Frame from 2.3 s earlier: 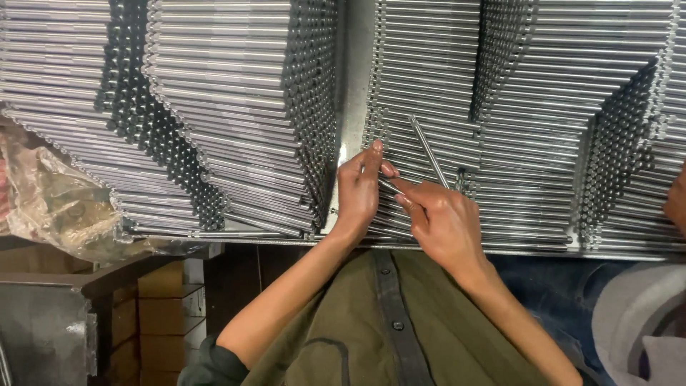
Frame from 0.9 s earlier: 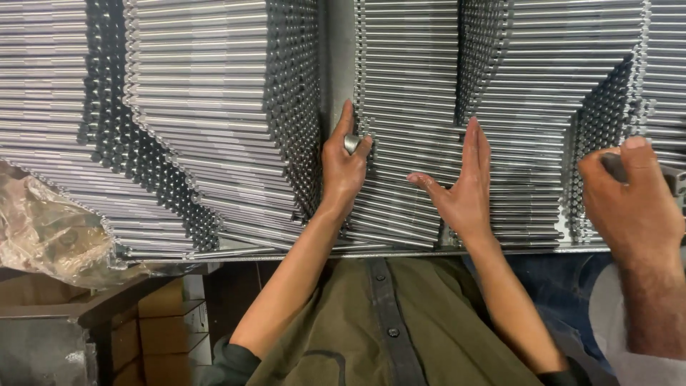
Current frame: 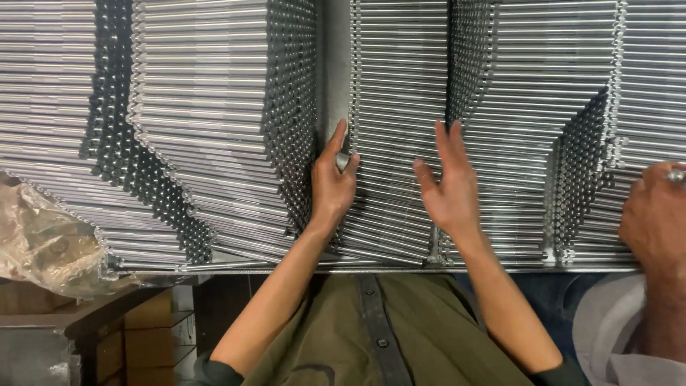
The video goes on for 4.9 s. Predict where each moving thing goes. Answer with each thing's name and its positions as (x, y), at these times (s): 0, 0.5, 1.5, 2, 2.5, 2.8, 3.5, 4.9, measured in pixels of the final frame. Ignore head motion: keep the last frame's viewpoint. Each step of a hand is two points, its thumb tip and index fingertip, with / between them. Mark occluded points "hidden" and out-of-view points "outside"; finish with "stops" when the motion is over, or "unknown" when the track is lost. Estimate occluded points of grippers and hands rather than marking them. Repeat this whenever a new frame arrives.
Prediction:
small metal ring gauge: (342, 161) (345, 171) (326, 203) (363, 207) (348, 225) (340, 236) hidden hidden
bunch of steel rods: hidden hidden (584, 73) (511, 192) (453, 203) (411, 250) (382, 280) (372, 276)
left hand: (357, 158)/(343, 120) (371, 162)/(375, 146) (353, 192)/(357, 195) (352, 183)/(374, 198) (340, 187)/(367, 202) (339, 200)/(352, 229) (328, 228)/(346, 252) (322, 236)/(341, 260)
right hand: (416, 164)/(439, 123) (520, 42)/(562, 11) (583, 23)/(663, 1) (482, 188)/(483, 175) (430, 225)/(440, 235) (388, 282)/(395, 277) (376, 302)/(377, 296) (371, 295)/(374, 274)

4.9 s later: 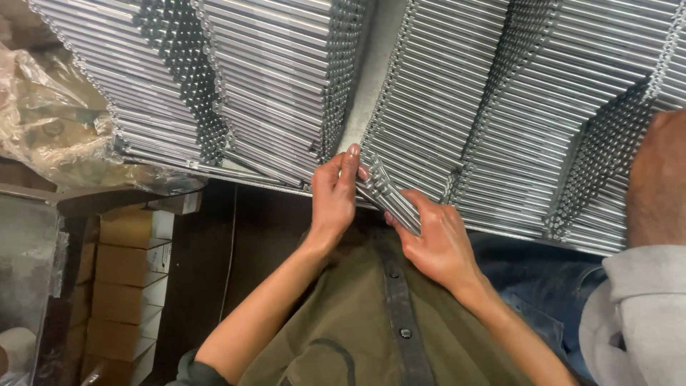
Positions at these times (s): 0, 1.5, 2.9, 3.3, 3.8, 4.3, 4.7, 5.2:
bunch of steel rods: (392, 200) (396, 198) (379, 205) (383, 199) (371, 202) (374, 205) (360, 206) (454, 183)
left hand: (356, 147)/(366, 178) (300, 121)/(324, 155) (335, 139)/(345, 177) (306, 124)/(330, 158) (344, 133)/(355, 172) (327, 127)/(345, 156) (340, 140)/(356, 174) (367, 152)/(359, 108)
right hand: (388, 217)/(393, 200) (424, 218)/(409, 188) (372, 220)/(369, 232) (404, 214)/(392, 191) (390, 221)/(376, 190) (405, 212)/(380, 182) (385, 211)/(363, 187) (441, 182)/(472, 154)

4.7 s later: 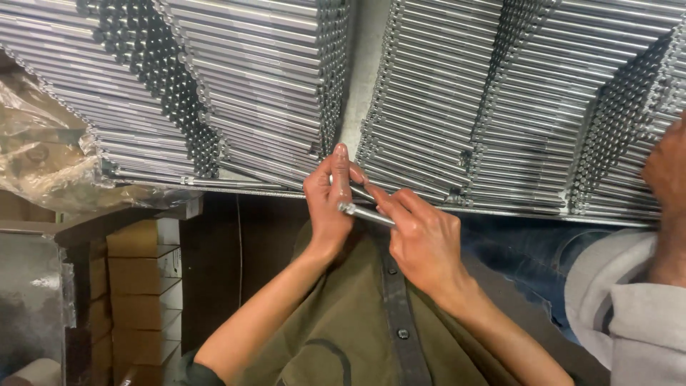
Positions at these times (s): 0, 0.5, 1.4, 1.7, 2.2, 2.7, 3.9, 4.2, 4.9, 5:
small metal ring gauge: hidden (356, 155) (382, 74) hidden hidden hidden (401, 72) (404, 83) (397, 65) (397, 41)
bunch of steel rods: (370, 212) (467, 174) (416, 96) (427, 70) hidden hidden hidden hidden hidden hidden
bunch of steel rods: hidden hidden hidden hidden hidden hidden outside outside (487, 41) (458, 49)
left hand: (341, 146)/(363, 180) (370, 152)/(356, 106) (373, 39)/(403, 49) (408, 8)/(426, 54) outside/(428, 15) (413, 5)/(430, 40) (402, 33)/(415, 58) (411, 42)/(421, 69) (385, 33)/(414, 57) (384, 13)/(415, 30)
right hand: (397, 215)/(372, 192) (453, 175)/(484, 142) (420, 112)/(412, 94) (440, 86)/(426, 82) (464, 11)/(441, 1) outside outside outside (448, 61)/(450, 46) (438, 81)/(445, 93)

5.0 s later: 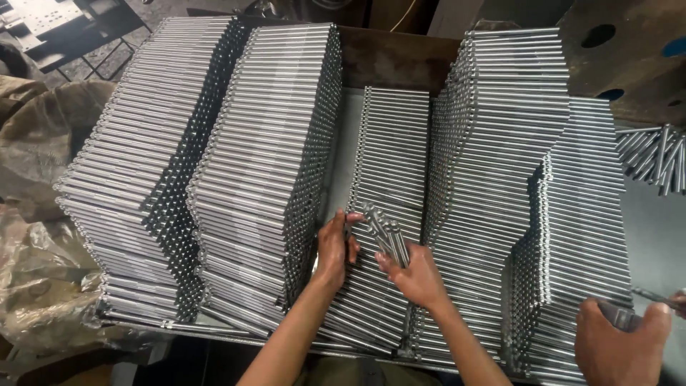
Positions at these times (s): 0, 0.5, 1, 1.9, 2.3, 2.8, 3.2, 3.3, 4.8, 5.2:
bunch of steel rods: (387, 236) (388, 243) (388, 225) (404, 246) (382, 242) (388, 240) (379, 248) (376, 248) (378, 264) (377, 267)
left hand: (338, 211)/(360, 221) (342, 199)/(350, 225) (334, 197)/(351, 206) (346, 205)/(357, 229) (341, 201)/(354, 224) (339, 198)/(350, 225) (348, 213)/(359, 236) (347, 216)/(359, 237) (344, 219)/(355, 246) (339, 227)/(350, 255)
right hand: (375, 256)/(382, 264) (376, 264)/(381, 270) (420, 247)/(401, 220) (386, 266)/(388, 267) (373, 257)/(379, 267) (385, 258)/(390, 251) (394, 270)/(388, 249) (390, 274)/(383, 250) (376, 280)/(384, 280) (364, 286)/(368, 289)

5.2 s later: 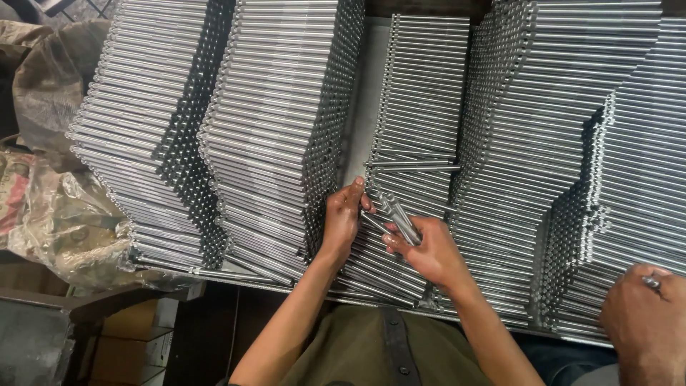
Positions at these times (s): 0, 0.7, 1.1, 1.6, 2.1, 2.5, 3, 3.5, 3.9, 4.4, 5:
small metal ring gauge: hidden hidden hidden hidden hidden hidden (347, 193) (375, 116) (377, 89) (380, 45) (388, 30)
bunch of steel rods: (400, 220) (403, 227) (401, 224) (389, 233) (388, 229) hidden hidden hidden hidden hidden hidden
left hand: (360, 177)/(372, 208) (372, 178)/(379, 210) (351, 187)/(369, 200) (369, 192)/(383, 220) (353, 183)/(371, 205) (368, 193)/(384, 222) (361, 184)/(362, 168) (394, 111)/(379, 84) (398, 86)/(385, 59) (400, 38)/(385, 13) (404, 24)/(389, 1)
right hand: (386, 239)/(390, 242) (395, 235)/(388, 234) (420, 231)/(403, 208) (394, 244)/(379, 234) (400, 238)/(389, 222) (383, 240)/(374, 233) (405, 221)/(398, 195) (409, 142)/(403, 112) (408, 121)/(400, 88) (426, 74)/(408, 39) (435, 34)/outside

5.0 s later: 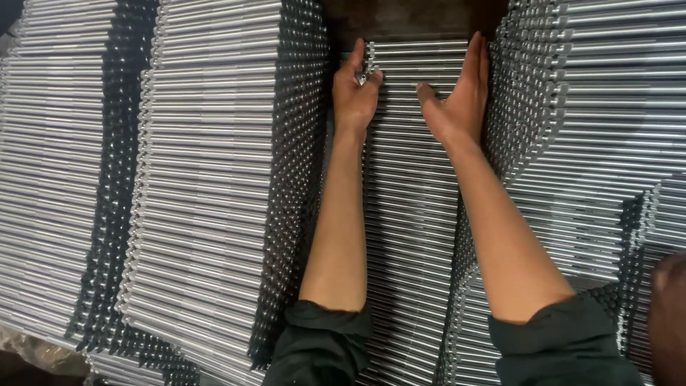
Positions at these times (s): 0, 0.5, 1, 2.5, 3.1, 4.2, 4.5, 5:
small metal ring gauge: (361, 78) (370, 80) (386, 180) (349, 301) (350, 249) hidden hidden hidden
bunch of steel rods: hidden hidden hidden (466, 258) (402, 291) (413, 267) (401, 252) (407, 242)
left hand: (381, 71)/(358, 39) (381, 73)/(357, 38) (410, 156)/(412, 161) (341, 267)/(359, 294) (334, 215)/(359, 240) (356, 216)/(371, 247) (340, 219)/(363, 244) (337, 228)/(362, 236)
right hand: (422, 83)/(482, 33) (438, 89)/(479, 37) (534, 247)/(586, 211) (458, 234)/(500, 193) (388, 322)/(402, 331) (418, 305)/(423, 294) (423, 289)/(419, 255) (442, 270)/(429, 239)

